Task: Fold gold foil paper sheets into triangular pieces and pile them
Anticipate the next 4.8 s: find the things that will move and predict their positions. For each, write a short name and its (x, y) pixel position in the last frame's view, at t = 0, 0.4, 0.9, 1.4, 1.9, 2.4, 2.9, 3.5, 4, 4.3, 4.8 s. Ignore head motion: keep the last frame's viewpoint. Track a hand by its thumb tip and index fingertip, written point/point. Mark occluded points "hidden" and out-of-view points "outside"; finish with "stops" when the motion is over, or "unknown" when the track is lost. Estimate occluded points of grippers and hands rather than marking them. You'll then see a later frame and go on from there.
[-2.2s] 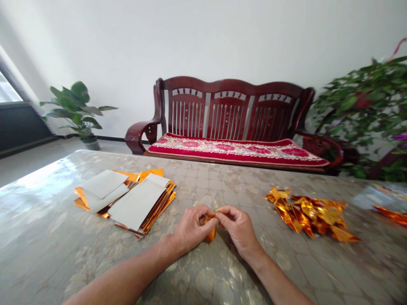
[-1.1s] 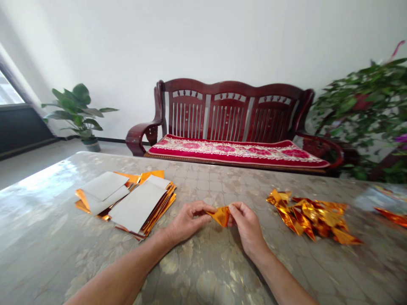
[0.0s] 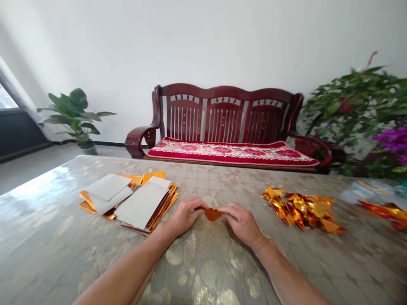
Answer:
left hand: (203, 210)/(209, 211) (203, 212)/(208, 213) (204, 215)/(207, 216) (204, 211)/(205, 216) (203, 212)/(210, 217) (203, 215)/(207, 219) (206, 215)/(207, 219) (208, 217)/(212, 218) stops
right hand: (225, 213)/(216, 211) (226, 214)/(214, 212) (224, 216)/(216, 215) (223, 217)/(215, 215) (223, 219)/(214, 217) (222, 217)/(215, 218) (220, 217)/(213, 218) (219, 218)/(212, 218) (220, 216)/(212, 217) (221, 216)/(212, 217) (216, 216)/(211, 217)

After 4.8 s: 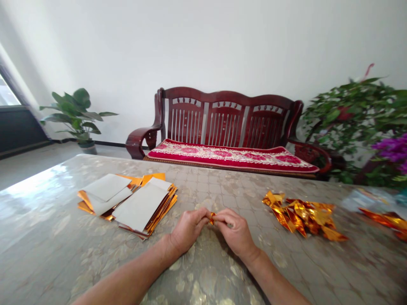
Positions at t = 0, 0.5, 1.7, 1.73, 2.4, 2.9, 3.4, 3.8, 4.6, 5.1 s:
left hand: (208, 219)/(210, 223) (207, 217)/(210, 212) (207, 220)/(207, 225) (207, 221)/(207, 225) (203, 232)/(209, 231) (204, 214)/(209, 217) (206, 215)/(212, 210) (204, 212)/(211, 215) stops
right hand: (216, 220)/(211, 221) (215, 219)/(213, 207) (215, 220)/(208, 217) (215, 220)/(208, 217) (214, 224)/(207, 228) (219, 215)/(212, 212) (217, 218)/(210, 216) (218, 217)/(211, 215) (215, 215)/(209, 214) (217, 217)/(211, 219)

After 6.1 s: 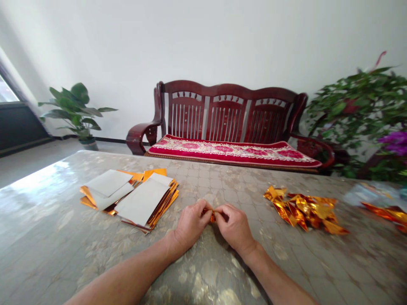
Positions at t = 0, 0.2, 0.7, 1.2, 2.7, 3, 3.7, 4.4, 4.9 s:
folded gold foil paper piece: (212, 217) (213, 215) (213, 217) (213, 215) (214, 205) (216, 206) (215, 209) stops
left hand: (208, 211)/(211, 214) (209, 211)/(211, 214) (210, 213)/(212, 217) (209, 215)/(209, 219) (199, 208)/(210, 199) (206, 208)/(214, 206) (208, 210)/(211, 212) stops
right hand: (218, 213)/(215, 217) (219, 212)/(215, 216) (220, 214)/(215, 218) (219, 215)/(215, 220) (224, 208)/(220, 208) (224, 208)/(221, 208) (222, 211)/(219, 213) (220, 213)/(216, 212) (219, 213)/(215, 213)

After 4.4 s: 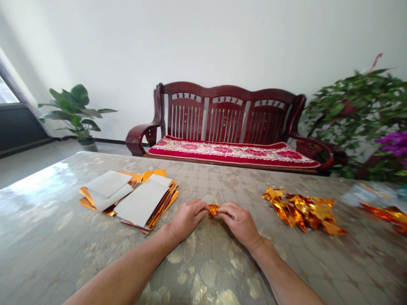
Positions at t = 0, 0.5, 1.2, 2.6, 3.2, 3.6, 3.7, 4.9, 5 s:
left hand: (206, 210)/(210, 213) (208, 212)/(209, 215) (209, 213)/(209, 217) (212, 213)/(213, 218) (209, 217)/(211, 222) (205, 214)/(214, 213) (203, 217)/(215, 212) (206, 209)/(212, 210) (206, 209)/(212, 210)

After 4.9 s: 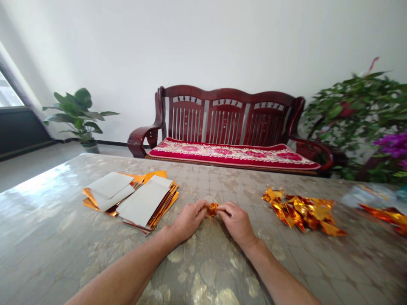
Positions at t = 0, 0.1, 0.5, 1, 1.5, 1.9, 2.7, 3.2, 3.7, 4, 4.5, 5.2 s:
left hand: (206, 209)/(212, 210) (206, 209)/(212, 211) (202, 207)/(207, 202) (200, 203)/(204, 204) (201, 203)/(204, 205) (199, 202)/(201, 206) (201, 204)/(204, 205) (203, 205)/(205, 205) (202, 203)/(202, 208) (201, 204)/(202, 208) (204, 206)/(205, 211) (203, 205)/(207, 207)
right hand: (219, 210)/(215, 212) (219, 210)/(215, 212) (219, 210)/(215, 211) (220, 212)/(215, 198) (221, 210)/(214, 202) (223, 209)/(215, 201) (223, 208)/(218, 205) (225, 207)/(220, 208) (224, 209)/(218, 207) (223, 209)/(218, 208) (223, 210)/(221, 215) (223, 209)/(217, 207)

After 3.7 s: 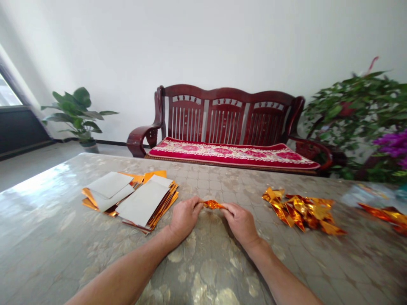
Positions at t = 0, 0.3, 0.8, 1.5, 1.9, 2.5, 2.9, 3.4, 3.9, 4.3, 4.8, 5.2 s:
left hand: (201, 203)/(202, 207) (201, 203)/(202, 207) (204, 206)/(205, 211) (203, 204)/(207, 206) (203, 206)/(210, 204) (202, 205)/(207, 203) (202, 206)/(208, 202) (204, 204)/(206, 202) (206, 205)/(205, 204) (207, 205)/(208, 203) (208, 207)/(210, 207) (209, 208)/(210, 210)
right hand: (224, 208)/(218, 207) (223, 209)/(218, 207) (223, 209)/(221, 214) (223, 209)/(217, 207) (223, 209)/(218, 208) (222, 209)/(215, 204) (218, 210)/(214, 204) (218, 205)/(213, 201) (219, 206)/(214, 202) (218, 206)/(213, 203) (217, 207)/(213, 206) (216, 209)/(212, 209)

